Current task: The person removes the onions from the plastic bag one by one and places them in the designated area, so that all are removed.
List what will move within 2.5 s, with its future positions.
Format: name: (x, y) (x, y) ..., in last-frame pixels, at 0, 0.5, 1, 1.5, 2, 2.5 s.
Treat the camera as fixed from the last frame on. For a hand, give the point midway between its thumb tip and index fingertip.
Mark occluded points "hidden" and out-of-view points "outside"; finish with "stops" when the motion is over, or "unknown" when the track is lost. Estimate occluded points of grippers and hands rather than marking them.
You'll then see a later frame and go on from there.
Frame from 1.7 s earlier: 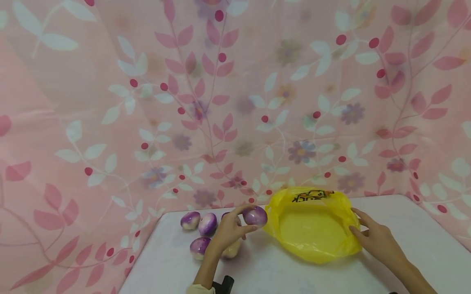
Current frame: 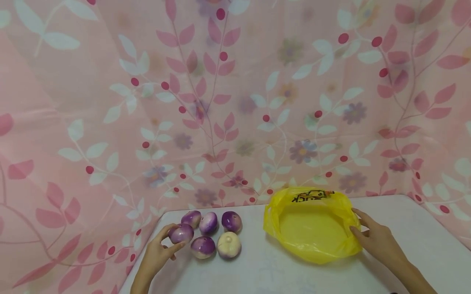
purple and white onion: (181, 234) (180, 243) (181, 246) stops
left hand: (179, 236) (178, 244) (179, 246) (179, 245) (178, 245) (175, 245)

